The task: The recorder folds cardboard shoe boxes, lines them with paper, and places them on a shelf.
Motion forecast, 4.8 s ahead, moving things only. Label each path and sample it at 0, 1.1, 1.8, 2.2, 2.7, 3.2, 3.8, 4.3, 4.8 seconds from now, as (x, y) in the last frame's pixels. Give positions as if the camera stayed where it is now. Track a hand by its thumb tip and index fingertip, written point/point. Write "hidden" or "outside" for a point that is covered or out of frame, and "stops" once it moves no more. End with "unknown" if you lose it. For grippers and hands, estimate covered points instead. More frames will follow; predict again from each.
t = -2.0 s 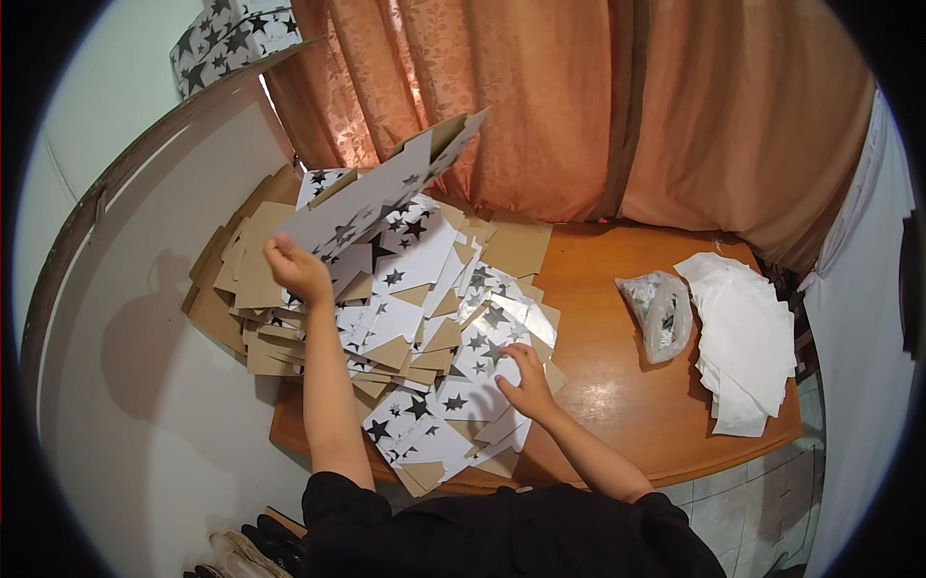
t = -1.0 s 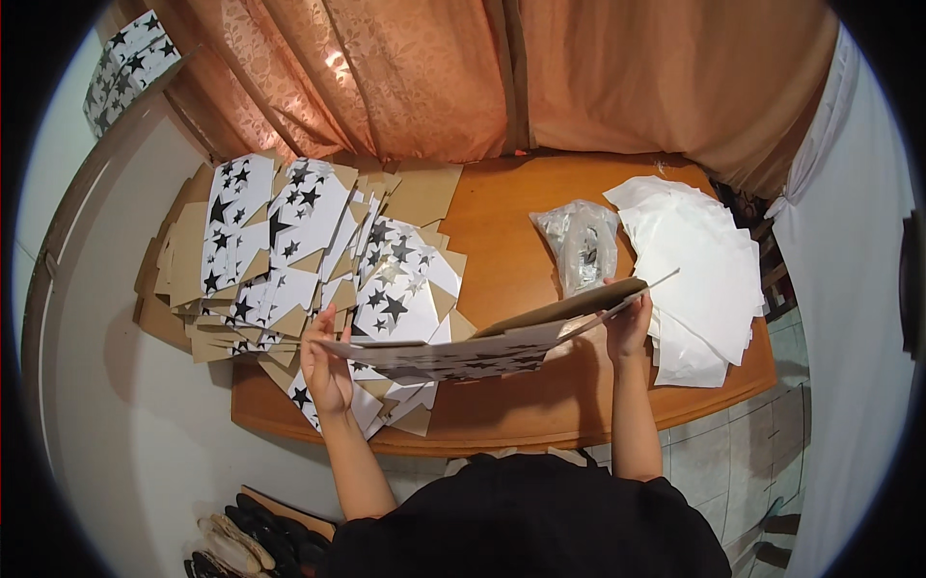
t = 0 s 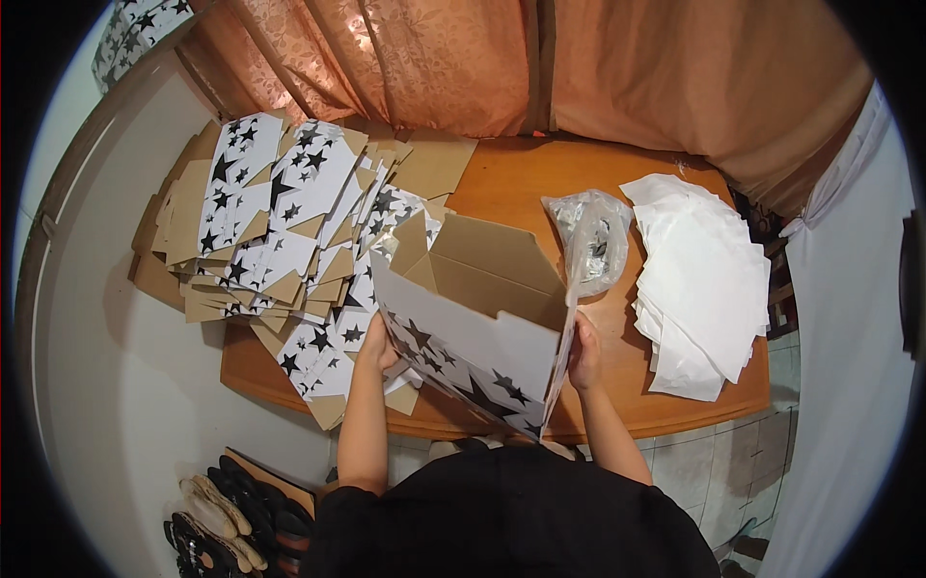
star-patterned cardboard shoe box: (477, 329) (510, 381) (502, 362) (504, 378) (510, 360) stops
left hand: (387, 300)/(412, 304) (420, 336)/(431, 342) (393, 310)/(412, 309) (399, 361)/(395, 323) (425, 367)/(423, 327) (439, 359)/(389, 314) (458, 379)/(459, 353) (452, 379)/(451, 346) (448, 350)/(421, 317)
right hand: (585, 326)/(559, 308) (598, 334)/(591, 337) (590, 326)/(595, 319) (639, 330)/(623, 316) (578, 358)/(588, 321) (618, 343)/(605, 311) (561, 347)/(579, 317) (553, 349)/(577, 312) (558, 349)/(573, 324)

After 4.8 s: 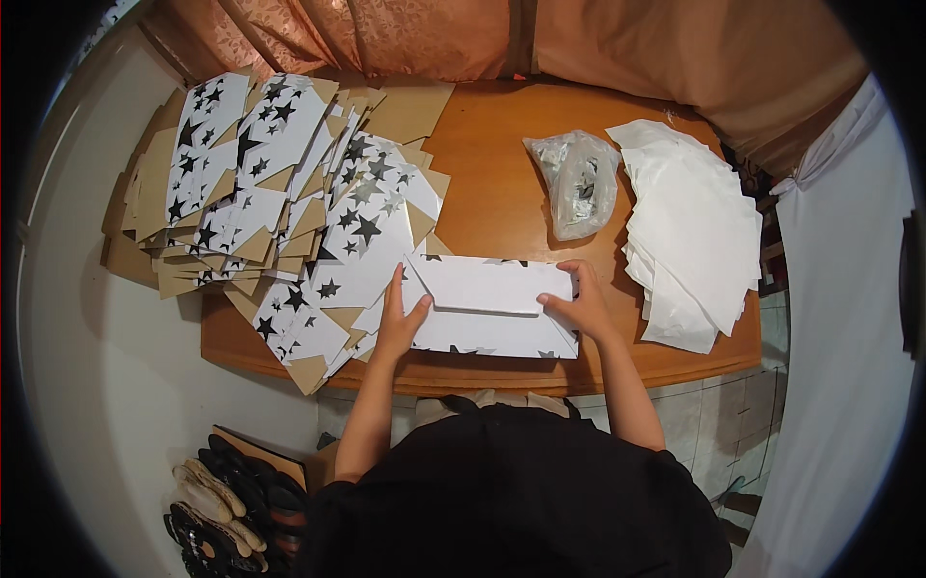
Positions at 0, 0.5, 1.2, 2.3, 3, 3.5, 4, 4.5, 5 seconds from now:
star-patterned cardboard shoe box: (489, 306) (492, 306) (484, 283) (488, 271) (523, 267) (515, 274) (560, 276) (619, 284) (619, 284)
left hand: (430, 299)/(399, 265) (431, 294)/(394, 268) (373, 284)/(370, 258) (445, 334)/(436, 300) (533, 348)/(558, 324) (489, 352)/(501, 317) (519, 331)/(528, 305) (589, 274)/(588, 257) (703, 291)/(696, 271)
right hand: (547, 295)/(562, 267) (547, 291)/(573, 258) (617, 291)/(626, 238) (575, 327)/(567, 306) (591, 336)/(587, 312) (559, 352)/(570, 326) (584, 353)/(596, 334) (719, 322)/(725, 337) (742, 316)/(748, 304)

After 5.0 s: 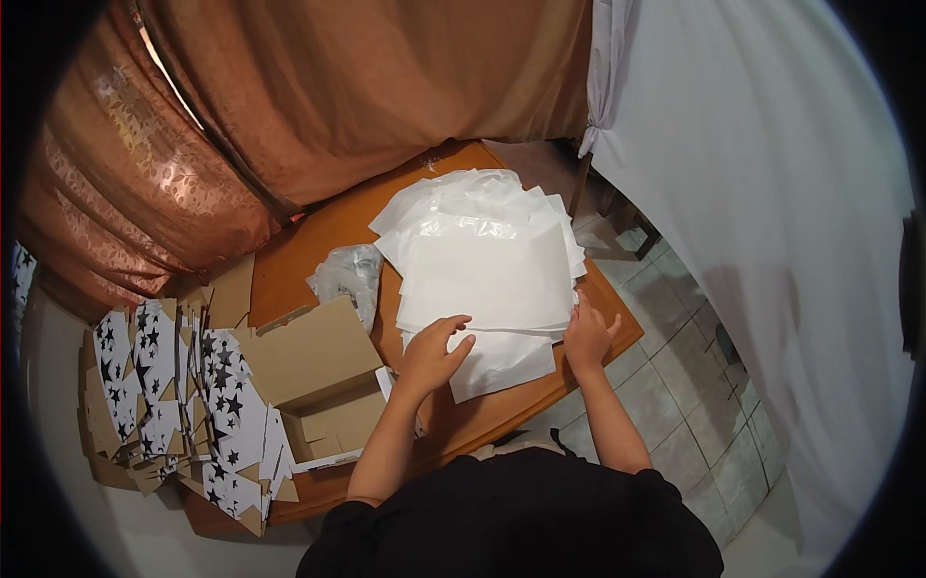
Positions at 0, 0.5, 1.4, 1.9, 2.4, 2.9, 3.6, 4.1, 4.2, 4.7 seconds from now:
star-patterned cardboard shoe box: (330, 399) (330, 399) (330, 399) (330, 399) (330, 399) (330, 399) (327, 401) (312, 402) stops
white lining paper sheet: (485, 275) (514, 265) (379, 349) (346, 410) (343, 405) (336, 408) (373, 417) (336, 420) (336, 417) (336, 425)
left hand: (472, 339)/(465, 321) (472, 267)/(438, 204) (304, 348)/(310, 341) (301, 420)/(296, 424) (308, 414)/(301, 421) (344, 420)/(352, 398) (364, 424)/(378, 411) (342, 461)/(347, 453) (341, 459)/(343, 454) (344, 466)/(346, 464)
right hand: (577, 313)/(578, 297) (606, 315)/(603, 306) (443, 333)/(441, 336) (394, 395)/(403, 390) (388, 392)/(396, 390) (388, 388)/(395, 382) (421, 389)/(427, 375) (394, 394)/(399, 374) (390, 390)/(398, 365) (374, 339)/(373, 331)

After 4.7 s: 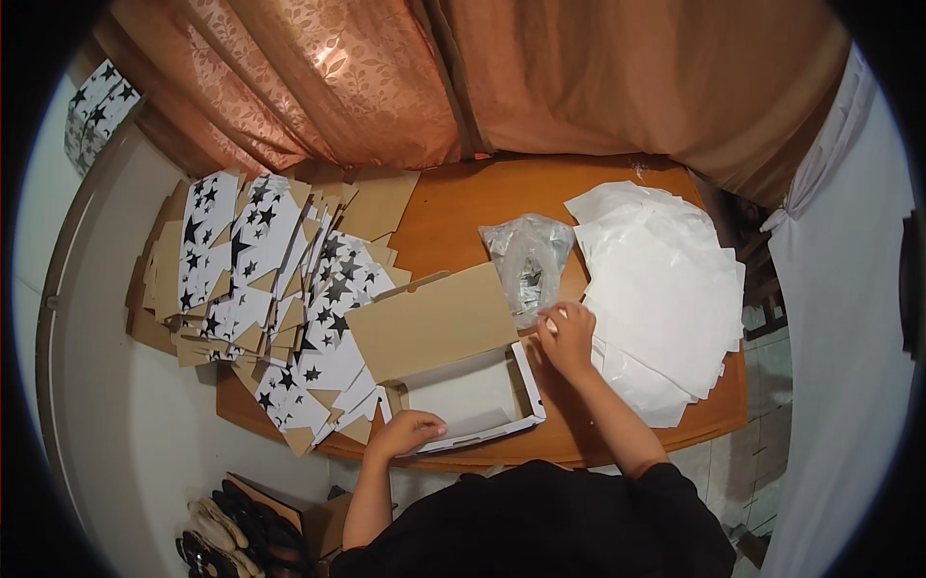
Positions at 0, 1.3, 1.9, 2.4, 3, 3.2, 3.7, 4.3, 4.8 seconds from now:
star-patterned cardboard shoe box: (449, 368) (417, 392) (378, 415) (399, 409) (399, 423) (396, 427) (408, 422) (428, 412) (432, 410)
white lining paper sheet: (463, 396) (466, 398) (442, 409) (447, 395) (447, 395) (447, 395) hidden hidden hidden
small silica gel packet: (550, 325) (475, 388) (379, 444) (379, 444) (379, 444) (379, 444) hidden hidden hidden
left hand: (447, 436)/(447, 432) (450, 409)/(448, 398) (415, 426)/(410, 411) (431, 438)/(393, 394) (430, 406)/(393, 377) (429, 409)/(398, 388) (463, 421)/(463, 410) (461, 432)/(458, 420) (447, 419)/(447, 409)
right hand: (540, 324)/(541, 316) (525, 336)/(531, 329) (489, 377)/(493, 349) (522, 298)/(545, 274) (510, 351)/(567, 302) (501, 360)/(554, 317) (503, 391)/(535, 365) (512, 411)/(522, 392) (517, 412)/(514, 402)

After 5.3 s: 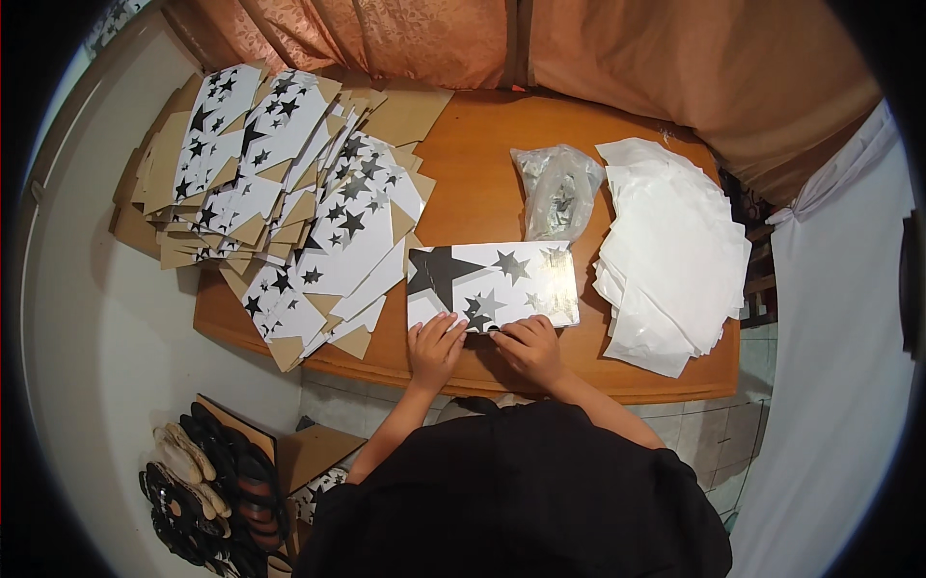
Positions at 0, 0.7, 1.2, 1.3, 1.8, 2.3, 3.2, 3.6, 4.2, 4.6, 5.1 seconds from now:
star-patterned cardboard shoe box: (492, 288) (489, 288) (486, 288) (488, 290) (486, 295) (472, 275) (98, 239) hidden hidden hidden hidden
left hand: (460, 336)/(462, 324) (462, 337)/(463, 326) (457, 335)/(460, 326) (454, 333)/(458, 325) (447, 333)/(411, 312) (387, 316)/(381, 306) (86, 318)/(59, 292) unknown
right hand: (504, 345)/(498, 334) (502, 331)/(506, 311) (557, 284)/(565, 257) (573, 278)/(583, 247) (548, 350)/(576, 280) (544, 323)/(579, 267) (213, 291)/(234, 169) unknown

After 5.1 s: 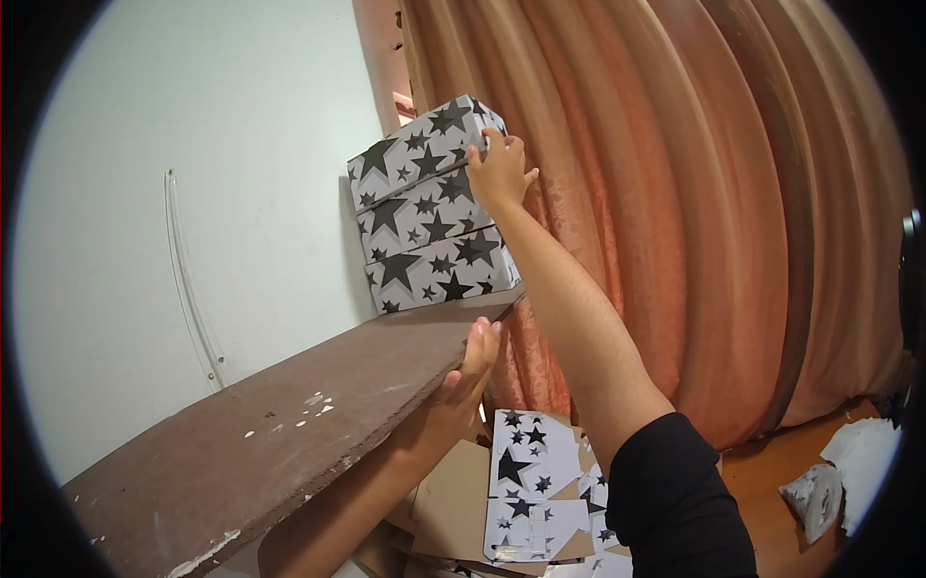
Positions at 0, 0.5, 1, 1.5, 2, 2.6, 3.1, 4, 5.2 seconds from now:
star-patterned cardboard shoe box: (424, 147) (405, 158) (417, 166) stops
star-patterned cardboard shoe box: (509, 487) (509, 487) (509, 487) (509, 487) (506, 495) (539, 469) outside hidden hidden
left hand: (469, 372)/(488, 328) (467, 376)/(487, 330) (475, 388)/(480, 329) outside (552, 553)/(551, 528) (492, 545)/(482, 535) outside unknown
right hand: (467, 153)/(489, 130) (446, 195)/(473, 145) (593, 376)/(573, 336) outside outside outside (788, 563)/(798, 531) unknown

